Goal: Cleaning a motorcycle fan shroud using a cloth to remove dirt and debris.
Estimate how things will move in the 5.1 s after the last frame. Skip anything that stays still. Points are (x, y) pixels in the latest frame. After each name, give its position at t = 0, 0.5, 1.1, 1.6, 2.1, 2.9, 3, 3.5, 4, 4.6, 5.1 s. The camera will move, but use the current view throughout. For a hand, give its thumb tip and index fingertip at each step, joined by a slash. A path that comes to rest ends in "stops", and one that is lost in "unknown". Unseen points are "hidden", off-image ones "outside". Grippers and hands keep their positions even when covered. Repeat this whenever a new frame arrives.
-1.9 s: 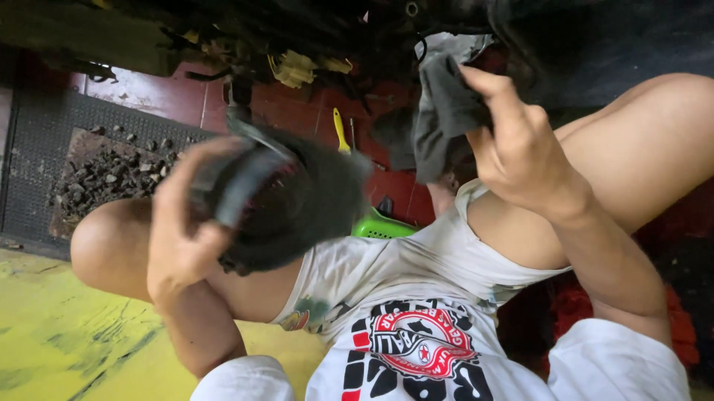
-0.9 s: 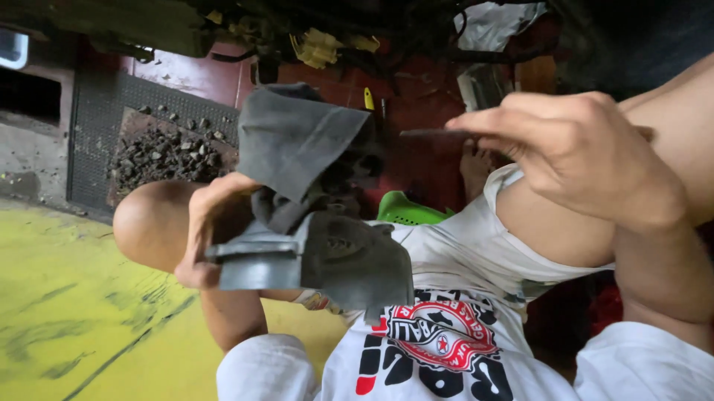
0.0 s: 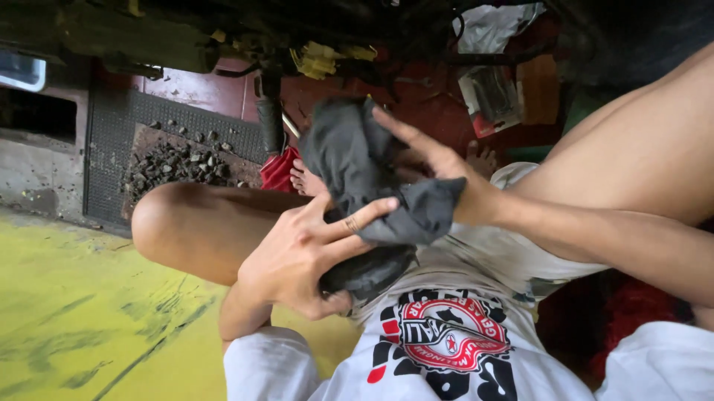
black plastic fan shroud: (368, 265) (360, 284) (263, 259) (353, 224) (324, 189) (357, 210) (355, 210) (357, 215) (349, 201) (351, 213) (368, 223)
dark grey cloth: (368, 173) (389, 164) (410, 157) (404, 168) (489, 56) (404, 185) (401, 172) (420, 188) (422, 149) (404, 145) (413, 132)
wooden-handled metal tool: hidden hidden (585, 49) hidden hidden (536, 96) (546, 90) (530, 118) (571, 121) (610, 66) (689, 35)
left hand: (342, 296)/(381, 236) (330, 321)/(380, 260) (208, 318)/(232, 216) (338, 268)/(366, 162) (299, 199)/(271, 107) (349, 239)/(373, 154) (350, 237)/(368, 157) (349, 241)/(373, 181) (335, 241)/(360, 171) (334, 245)/(368, 182) (354, 255)/(379, 182)
right hand: (399, 187)/(380, 113) (439, 144)/(414, 125) (457, 98)/(438, 101) (432, 147)/(386, 114) (553, 69)/(566, 18) (414, 186)/(406, 162) (413, 180)/(406, 157) (409, 176)/(400, 173) (440, 112)/(431, 117) (455, 92)/(448, 86) (461, 89)/(473, 85)

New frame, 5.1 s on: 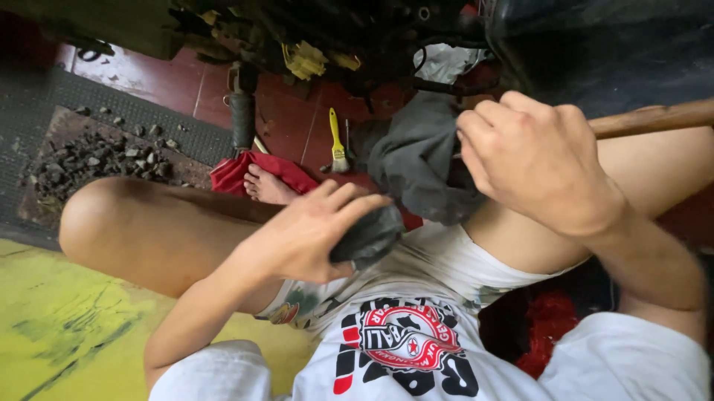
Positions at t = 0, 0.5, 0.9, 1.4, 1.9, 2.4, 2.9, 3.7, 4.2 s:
black plastic fan shroud: (366, 234) (371, 241) (378, 202) (337, 241) (385, 238) (376, 241) (353, 197) (356, 166) (363, 172)
dark grey cloth: (424, 158) (419, 117) (372, 131) (377, 167) (346, 159) (362, 170) (496, 148) (429, 235) (423, 241)
wooden-handled metal tool: (636, 121) (671, 72) (571, 155) (549, 137) hidden hidden hidden hidden (515, 212)
left hand: (344, 264)/(384, 197) (353, 265)/(392, 206) (367, 235)/(377, 157) (293, 270)/(348, 213) (360, 269)/(398, 206) (345, 284)/(397, 213) (306, 189)/(315, 131) (373, 214)/(345, 140) (367, 224)/(354, 142)
right hand: (470, 131)/(481, 129) (484, 99)/(503, 92) (436, 135)/(438, 127) (434, 153)/(420, 139) (390, 189)/(366, 144) (397, 165)/(389, 158) (575, 105)/(598, 72) (402, 177)/(408, 174) (398, 197)/(402, 190)

